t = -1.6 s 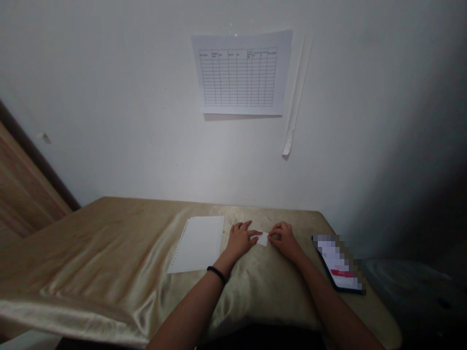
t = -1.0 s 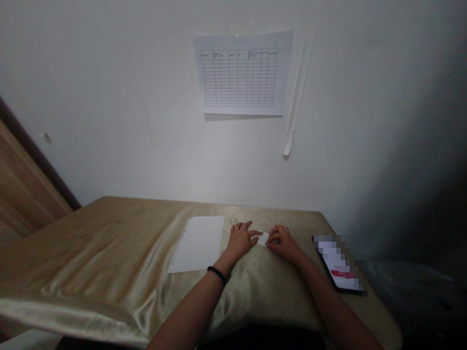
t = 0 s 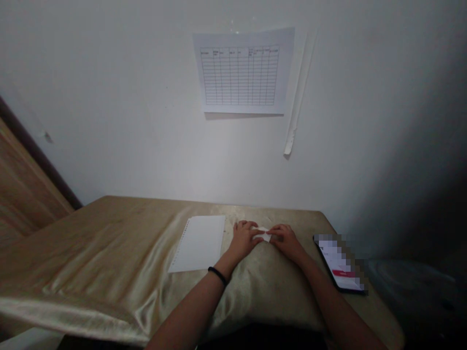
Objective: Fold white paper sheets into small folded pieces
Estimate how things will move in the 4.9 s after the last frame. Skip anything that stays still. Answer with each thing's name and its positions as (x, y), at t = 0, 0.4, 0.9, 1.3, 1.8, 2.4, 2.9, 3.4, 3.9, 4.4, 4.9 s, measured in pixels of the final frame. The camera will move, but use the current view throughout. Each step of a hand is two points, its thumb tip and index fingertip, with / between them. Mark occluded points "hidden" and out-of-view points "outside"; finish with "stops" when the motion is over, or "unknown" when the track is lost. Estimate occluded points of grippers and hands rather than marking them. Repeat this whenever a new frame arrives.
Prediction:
left hand: (263, 239)/(265, 233) (263, 232)/(263, 231) (262, 230)/(262, 230) (260, 229)/(260, 228) (253, 225)/(254, 224) (255, 229)/(258, 223) (256, 230)/(257, 225) (254, 231)/(253, 229) (252, 231)/(251, 231) (257, 235)/(257, 232) (264, 239)/(257, 233)
right hand: (272, 240)/(267, 234) (269, 234)/(267, 233) (270, 231)/(269, 231) (272, 229)/(271, 229) (279, 225)/(279, 226) (277, 231)/(272, 228) (278, 231)/(272, 229) (277, 231)/(275, 231) (279, 232)/(274, 231) (280, 235)/(273, 230) (274, 234)/(273, 232)

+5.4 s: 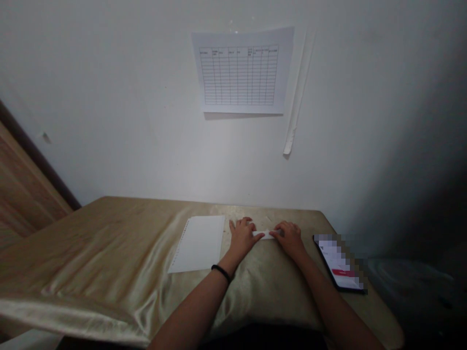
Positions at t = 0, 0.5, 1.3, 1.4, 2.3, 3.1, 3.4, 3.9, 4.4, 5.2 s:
left hand: (263, 236)/(255, 232) (262, 235)/(255, 232) (262, 235)/(257, 230) (262, 235)/(261, 228) (265, 247)/(265, 238) (267, 247)/(266, 234) (267, 247)/(266, 234) (266, 247)/(266, 233) (267, 247)/(264, 231) (267, 248)/(263, 227)
right hand: (272, 231)/(275, 232) (271, 232)/(274, 232) (271, 232)/(272, 231) (271, 233)/(272, 230) (272, 233)/(270, 229) (272, 245)/(271, 243) (272, 242)/(271, 241) (272, 233)/(271, 232) (272, 237)/(271, 235) (271, 234)/(268, 231)

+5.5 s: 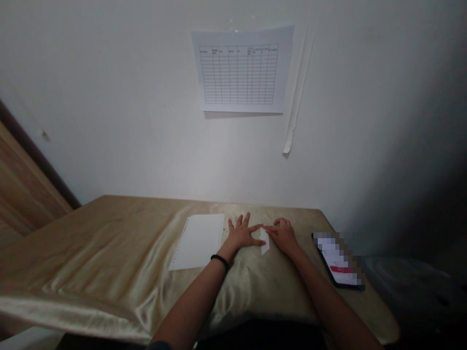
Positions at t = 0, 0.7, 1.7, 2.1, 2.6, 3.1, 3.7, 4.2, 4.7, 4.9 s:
small folded white paper boat: (265, 239) (265, 238) (265, 238) (265, 239) (265, 239) (259, 233) stops
right hand: (268, 230)/(264, 226) (270, 232)/(269, 232) (270, 237)/(268, 237) (270, 245)/(271, 243) (270, 247)/(271, 244) (271, 238)/(270, 238) (267, 239)/(267, 239) (268, 248)/(268, 246) (269, 236)/(267, 234) (269, 239)/(268, 238)

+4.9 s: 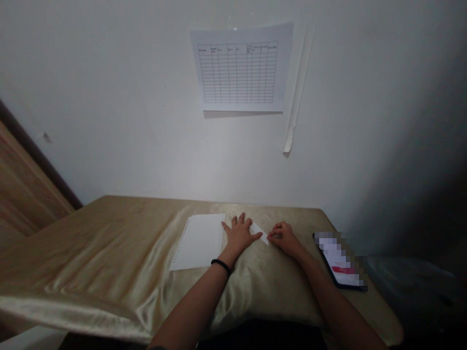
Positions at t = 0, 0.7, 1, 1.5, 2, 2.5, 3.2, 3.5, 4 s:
small folded white paper boat: (259, 232) (263, 238) (263, 238) (263, 238) (263, 237) (264, 226) (266, 222) (267, 225) (266, 226)
left hand: (262, 235)/(252, 223) (264, 241)/(263, 228) (264, 243)/(263, 229) (264, 243)/(262, 226) (263, 241)/(262, 228) (268, 236)/(266, 218) (263, 231)/(261, 224) (262, 230)/(260, 228) (264, 230)/(262, 228)
right hand: (270, 238)/(268, 237) (271, 238)/(270, 237) (269, 242)/(269, 240) (269, 229)/(268, 228) (269, 232)/(266, 227) (268, 229)/(266, 218) (269, 227)/(269, 218) (267, 231)/(268, 227) (268, 232)/(267, 231)

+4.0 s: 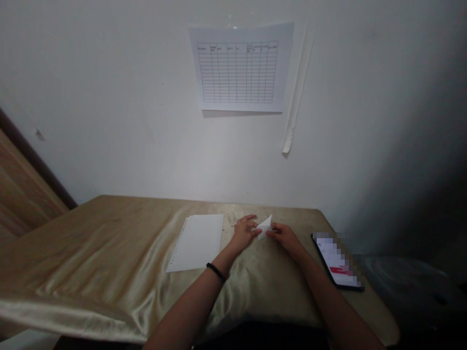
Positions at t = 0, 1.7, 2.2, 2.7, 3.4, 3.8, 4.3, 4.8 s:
right hand: (266, 233)/(265, 232) (268, 233)/(264, 231) (269, 231)/(265, 230) (270, 232)/(265, 229) (271, 226)/(270, 223) (270, 226)/(271, 224) (277, 222)/(278, 221) (276, 226)/(276, 225)

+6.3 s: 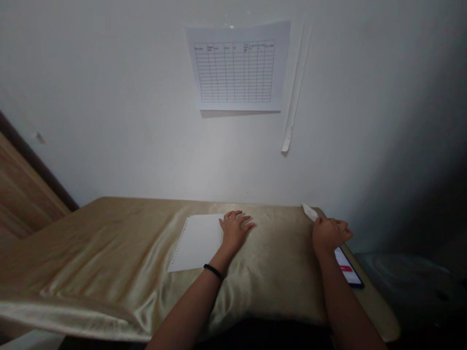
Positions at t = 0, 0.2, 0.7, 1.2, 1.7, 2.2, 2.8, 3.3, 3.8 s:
left hand: (252, 224)/(250, 218) (252, 224)/(250, 219) (253, 224)/(251, 221) (253, 224)/(251, 222) (252, 225)/(251, 223) (251, 233)/(251, 226) (223, 222)/(217, 212) (223, 223)/(218, 216) (219, 221)/(219, 221)
right hand: (323, 220)/(323, 221) (323, 223)/(322, 224) (327, 224)/(323, 221) (328, 225)/(325, 223) (322, 221)/(324, 219) (268, 233)/(267, 222) stops

